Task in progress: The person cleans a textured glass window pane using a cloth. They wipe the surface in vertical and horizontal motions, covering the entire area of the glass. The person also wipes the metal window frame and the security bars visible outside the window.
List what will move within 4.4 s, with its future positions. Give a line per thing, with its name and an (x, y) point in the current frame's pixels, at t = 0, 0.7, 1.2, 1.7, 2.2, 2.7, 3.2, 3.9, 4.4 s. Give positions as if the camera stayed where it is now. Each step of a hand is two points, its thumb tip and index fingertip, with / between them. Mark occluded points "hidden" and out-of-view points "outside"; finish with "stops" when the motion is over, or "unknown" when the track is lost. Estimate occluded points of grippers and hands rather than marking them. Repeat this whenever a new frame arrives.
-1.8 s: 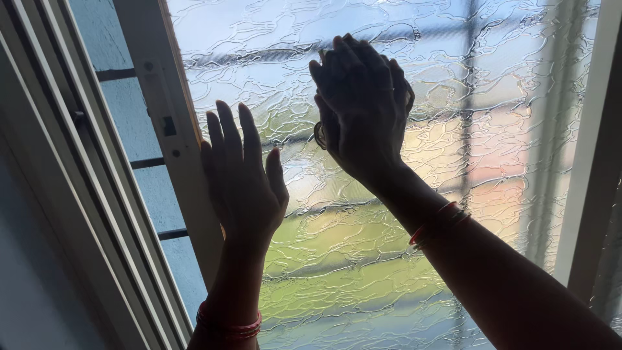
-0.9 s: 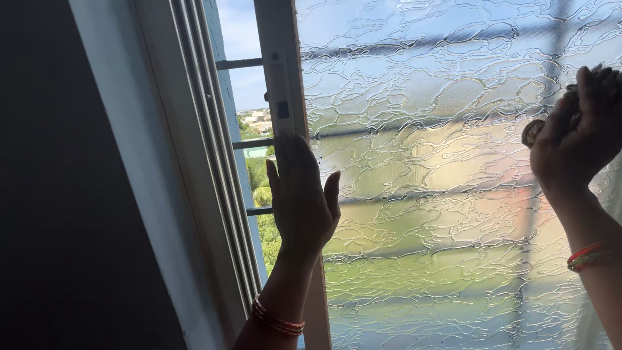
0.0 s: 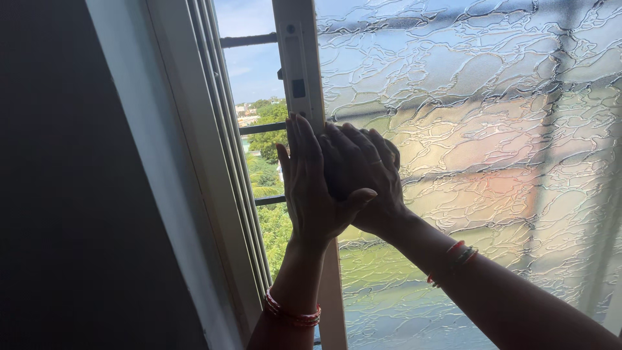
crumpled beige cleaning cloth: (362, 160) (444, 90) (438, 195) (501, 182) (534, 147) (538, 215) (587, 116) (621, 103) (619, 209)
left hand: (374, 194)/(299, 123) (362, 164)/(350, 123) (378, 163)/(349, 128) (439, 176)/(435, 136) (442, 174)/(432, 133) (482, 234)/(500, 198) (483, 230)/(505, 195) (495, 226)/(506, 192) (503, 254)/(499, 223)
right hand: (319, 179)/(320, 141) (418, 107)/(404, 84) (410, 206)/(403, 183) (474, 198)/(462, 176) (511, 159)/(514, 129) (516, 224)/(521, 197) (551, 126)/(577, 87) (591, 115)/(597, 86) (580, 219)/(595, 190)

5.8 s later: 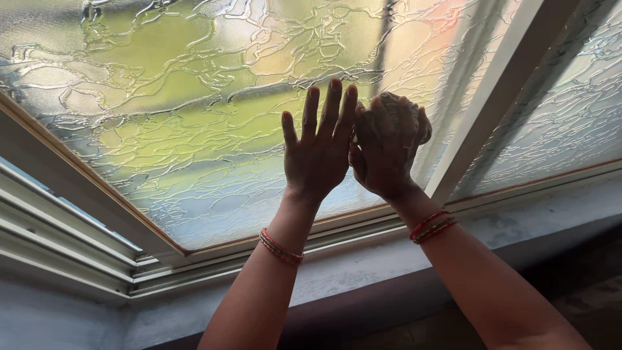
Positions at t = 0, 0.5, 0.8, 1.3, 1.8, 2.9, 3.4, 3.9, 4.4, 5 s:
crumpled beige cleaning cloth: (393, 121) (383, 201) (381, 227) outside (305, 100) (262, 117) (170, 80) (220, 185) (255, 239) (110, 198)
left hand: (349, 125)/(350, 87) (330, 227)/(346, 195) (336, 244)/(330, 211) outside (259, 152)/(271, 121) (100, 148)/(7, 87) (132, 132)/(105, 81) (191, 204)/(186, 178) (202, 275)/(215, 244) outside
right hand: (350, 145)/(359, 111) (362, 218)/(353, 196) (366, 239)/(352, 223) outside (263, 131)/(254, 98) (231, 147)/(192, 132) (122, 120)/(87, 66) (184, 204)/(171, 177) (242, 255)/(216, 239) (55, 189)/(73, 180)

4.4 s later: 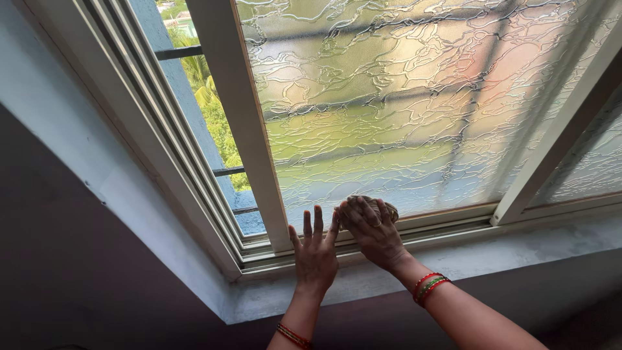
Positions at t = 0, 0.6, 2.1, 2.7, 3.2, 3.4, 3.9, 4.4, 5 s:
crumpled beige cleaning cloth: (369, 211) (348, 137) (319, 235) (436, 222) (309, 12) (307, 38) (312, 203) (333, 230) (369, 63)
left hand: (322, 241)/(337, 214) (269, 124)/(243, 79) (293, 258)/(278, 233) (292, 266)/(266, 236) (256, 18)/outside (267, 69)/(235, 17) (299, 240)/(287, 213) (302, 267)/(287, 239) (309, 91)/(284, 44)
right hand: (356, 225)/(339, 209) (311, 132)/(327, 125) (309, 255)/(287, 237) (431, 229)/(416, 214) (288, 22)/outside (265, 57)/(246, 16) (299, 221)/(281, 201) (320, 252)/(300, 237) (329, 86)/(324, 41)

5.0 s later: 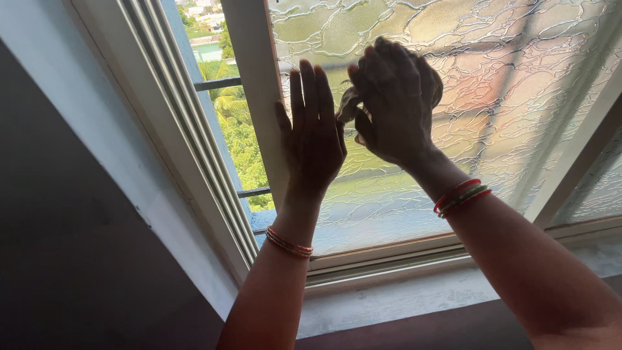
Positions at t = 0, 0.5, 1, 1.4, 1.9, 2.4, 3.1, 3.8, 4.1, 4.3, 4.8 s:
crumpled beige cleaning cloth: (394, 86) (384, 205) (392, 243) (473, 91) (448, 192) (495, 155) (490, 179) (583, 34) (551, 111) (525, 155) (513, 205)
left hand: (336, 110)/(316, 70) (355, 220)/(345, 196) (362, 248)/(346, 218) (392, 114)/(355, 76) (414, 190)/(414, 165) (432, 217)/(409, 183) (482, 133)/(460, 97) (480, 118)/(476, 86) (474, 141)/(467, 111) (468, 162)/(465, 134) (465, 197)/(466, 172)
right hand: (355, 106)/(353, 67) (356, 223)/(352, 200) (384, 258)/(377, 256) (445, 102)/(441, 83) (415, 211)/(424, 184) (464, 167)/(454, 157) (455, 196)/(454, 179) (544, 53)/(542, 28) (510, 132)/(517, 106) (486, 172)/(496, 149) (476, 217)/(496, 192)

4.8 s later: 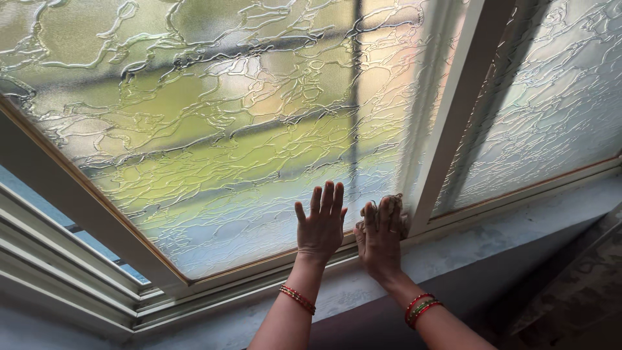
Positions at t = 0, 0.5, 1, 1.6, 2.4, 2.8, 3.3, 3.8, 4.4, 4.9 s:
crumpled beige cleaning cloth: (387, 214) (371, 177) (312, 85) outside outside outside outside outside outside hidden
left hand: (344, 207)/(337, 183) (341, 222)/(331, 189) (290, 166)/(262, 129) (249, 12)/outside (237, 13)/outside (215, 16)/outside outside outside outside outside
right hand: (356, 228)/(368, 202) (357, 193)/(347, 173) (271, 130)/(264, 88) outside outside outside unknown

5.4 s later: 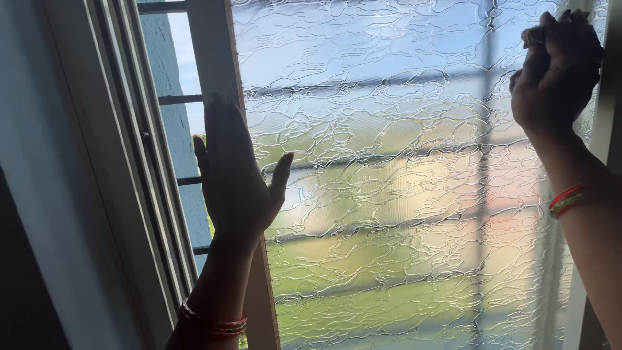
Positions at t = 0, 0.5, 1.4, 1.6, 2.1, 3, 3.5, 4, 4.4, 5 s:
crumpled beige cleaning cloth: (562, 49) (300, 61) (280, 114) (273, 45) (307, 246) (393, 193) (444, 133) (493, 130) (503, 210) (494, 168)
left hand: (290, 153)/(230, 104) (317, 176)/(243, 120) (298, 199)/(214, 128) (303, 195)/(222, 123) (279, 171)/(219, 115) (303, 156)/(272, 113) (395, 104)/(378, 58) (427, 133)/(413, 90) (442, 193)/(438, 153) (447, 202)/(438, 164)
right hand: (536, 42)/(532, 26) (283, 61)/(267, 34) (266, 133)/(246, 117) (253, 61)/(233, 31) (288, 276)/(274, 260) (348, 227)/(349, 204) (418, 143)/(403, 131) (460, 137)/(454, 116) (470, 221)/(456, 210) (466, 174)/(461, 149)

